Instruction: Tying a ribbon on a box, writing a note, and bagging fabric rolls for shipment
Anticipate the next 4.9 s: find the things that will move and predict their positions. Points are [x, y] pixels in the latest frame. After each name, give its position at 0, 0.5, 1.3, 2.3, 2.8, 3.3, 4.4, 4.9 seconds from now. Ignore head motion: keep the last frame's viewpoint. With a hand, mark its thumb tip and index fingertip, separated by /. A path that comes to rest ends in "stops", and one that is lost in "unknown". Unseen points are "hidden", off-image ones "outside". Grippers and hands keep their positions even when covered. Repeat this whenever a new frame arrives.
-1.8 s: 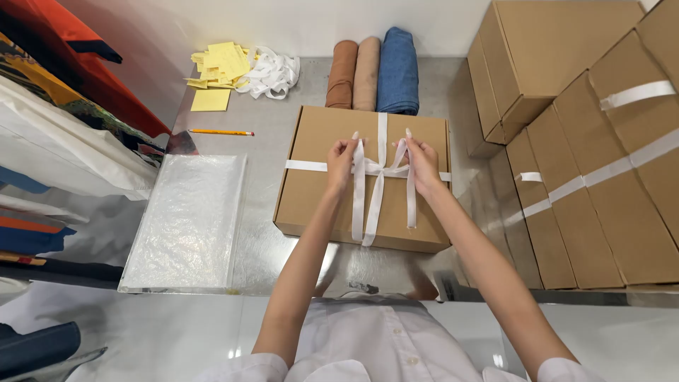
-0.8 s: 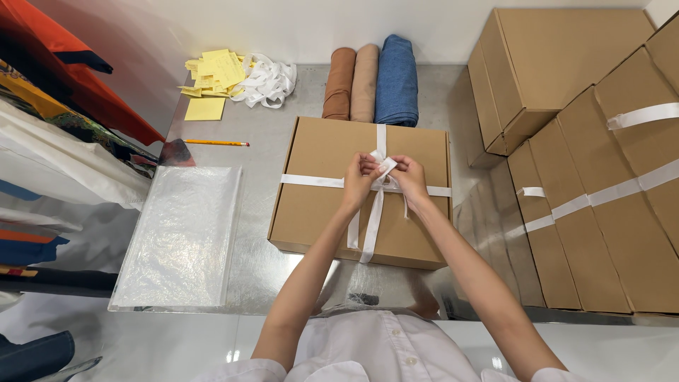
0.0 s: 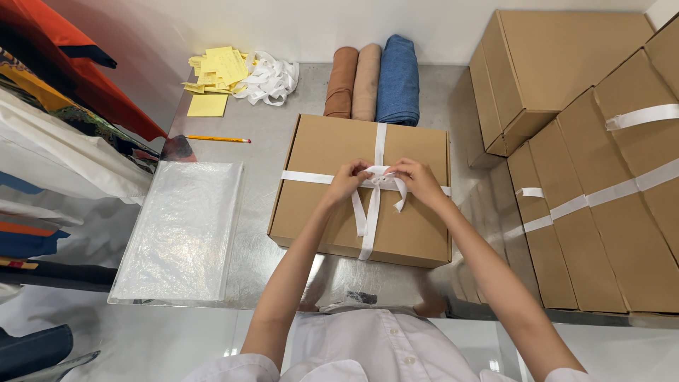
yellow pencil: [219, 139] [219, 139] [219, 139] [219, 139] [219, 139] [219, 139] [219, 141] [236, 111]
left hand: [373, 172]/[376, 167] [371, 160]/[368, 167] [360, 154]/[357, 150] [354, 191]/[351, 189] [341, 198]/[338, 194] [267, 201]/[268, 202] [77, 157]/[92, 160] [164, 116]/[173, 121]
right hand: [393, 174]/[385, 172] [392, 178]/[383, 176] [398, 207]/[397, 207] [398, 204]/[399, 203] [405, 180]/[405, 176] [404, 146]/[403, 142] [242, 148]/[237, 140] [244, 120]/[241, 108]

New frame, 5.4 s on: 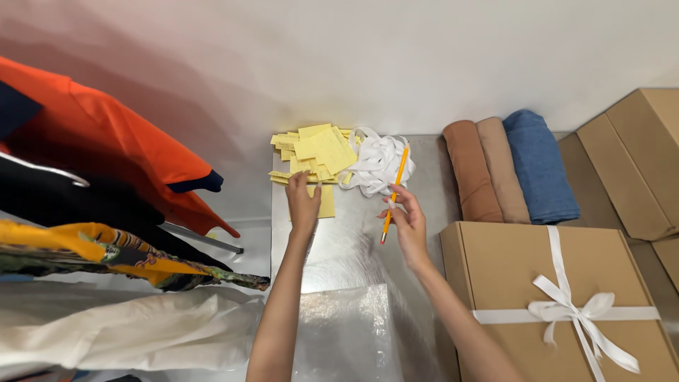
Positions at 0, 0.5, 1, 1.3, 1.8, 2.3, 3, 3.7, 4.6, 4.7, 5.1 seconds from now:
yellow pencil: [395, 193] [381, 196] [379, 198] [378, 200] [389, 207] [406, 252] [496, 334] outside outside outside outside
yellow paper note: [333, 151] [333, 151] [330, 148] [333, 149] [347, 160] [377, 251] [464, 372] outside outside outside outside
left hand: [317, 185]/[309, 171] [316, 183]/[314, 175] [325, 169]/[324, 163] [329, 161]/[328, 163] [333, 187]/[337, 179] [365, 293]/[368, 290] outside/[456, 349] outside outside outside outside
right hand: [393, 204]/[394, 184] [378, 205]/[375, 191] [375, 204]/[372, 194] [375, 205]/[372, 196] [388, 215]/[382, 204] [401, 253]/[398, 246] [483, 366]/[481, 365] outside outside outside outside

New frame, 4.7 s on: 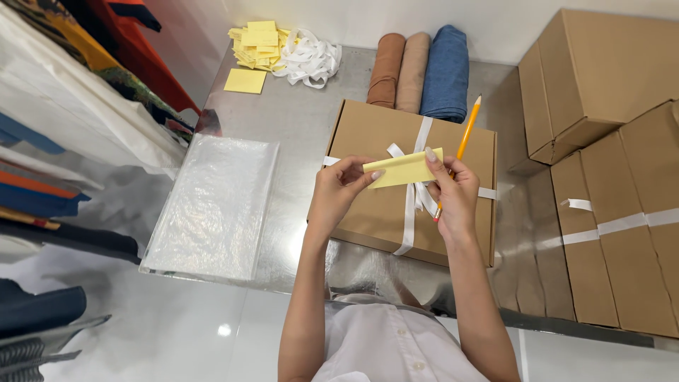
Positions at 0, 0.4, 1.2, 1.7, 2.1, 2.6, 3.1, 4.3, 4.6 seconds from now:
yellow pencil: [458, 158] [447, 149] [433, 154] [438, 156] [433, 165] [402, 160] [390, 159] [410, 142] [422, 133]
yellow paper note: [403, 169] [392, 156] [383, 150] [388, 152] [383, 161] [367, 160] [368, 159] [372, 160] [383, 149]
left hand: [383, 177]/[378, 162] [368, 149]/[369, 143] [352, 143]/[353, 138] [359, 151]/[353, 159] [364, 155]/[344, 141] [351, 149]/[353, 151] [350, 153]/[352, 153] [369, 155]/[364, 147] [364, 143]/[363, 142]
right hand: [428, 155]/[427, 165] [421, 143]/[418, 155] [412, 143]/[409, 152] [416, 146]/[414, 156] [411, 157]/[410, 167] [384, 155]/[385, 152] [383, 154]/[384, 152] [379, 145]/[387, 145] [389, 129]/[394, 132]

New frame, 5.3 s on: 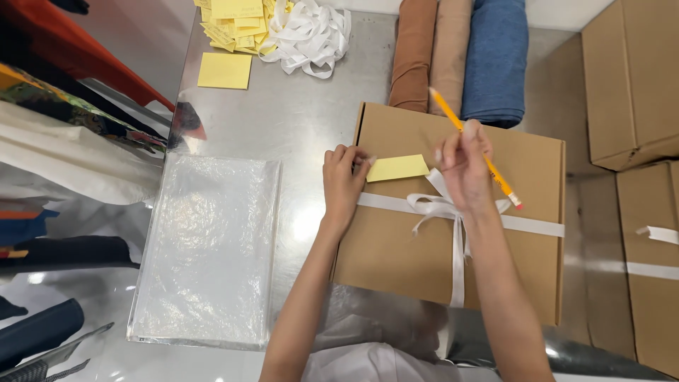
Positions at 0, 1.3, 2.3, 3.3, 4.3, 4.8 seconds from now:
yellow pencil: [475, 149] [425, 154] [423, 150] [425, 152] [427, 151] [437, 147]
left hand: [371, 161]/[366, 158] [371, 168]/[364, 177] [370, 168]/[356, 157] [371, 169]/[354, 162] stops
right hand: [472, 128]/[465, 145] [366, 141]/[378, 142] [368, 147]/[378, 163] [374, 152]/[382, 163] [376, 154]/[385, 164] [383, 152]/[391, 162]

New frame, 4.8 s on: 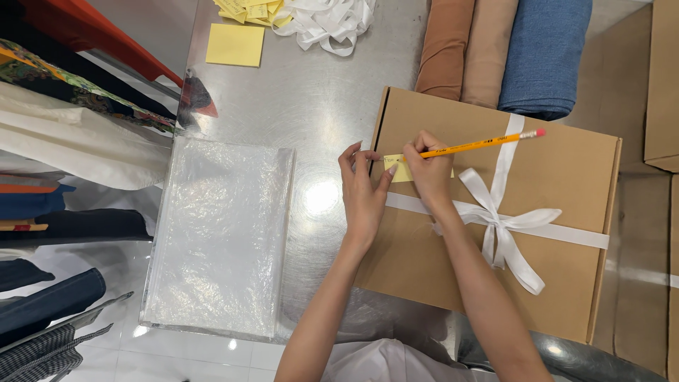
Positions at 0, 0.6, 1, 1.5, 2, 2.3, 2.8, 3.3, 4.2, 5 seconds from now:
yellow pencil: [472, 145] [471, 149] [469, 152] [468, 153] [475, 152] [477, 153] [481, 152] [483, 150] [490, 151] [493, 154]
right hand: [408, 147]/[417, 160] [407, 144]/[415, 159] [408, 147]/[418, 162] [409, 147]/[418, 161] [416, 147]/[422, 160] [417, 148]/[424, 161] [420, 148]/[425, 160] [422, 149]/[429, 161] [426, 145]/[432, 160] [432, 147]/[438, 160]

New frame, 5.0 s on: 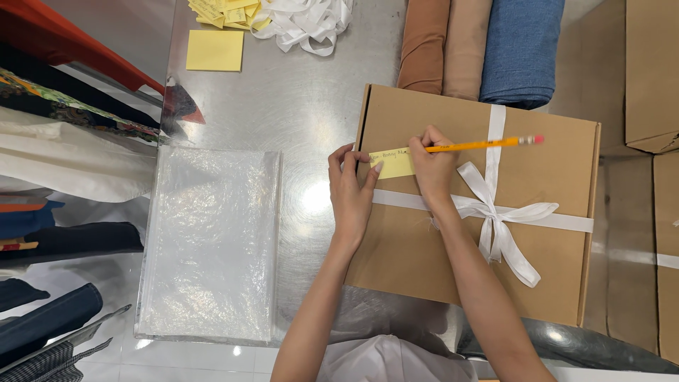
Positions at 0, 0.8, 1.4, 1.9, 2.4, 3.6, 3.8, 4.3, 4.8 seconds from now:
yellow pencil: [476, 144] [483, 145] [489, 145] [492, 144] [507, 146] [444, 153] [444, 152] [456, 151] [451, 152]
right hand: [417, 141]/[423, 153] [421, 141]/[428, 153] [427, 140]/[431, 153] [431, 139]/[435, 152] [438, 131]/[446, 146] [387, 153]/[395, 166] [386, 153]/[395, 166] [390, 146]/[401, 163] [389, 146]/[399, 166]

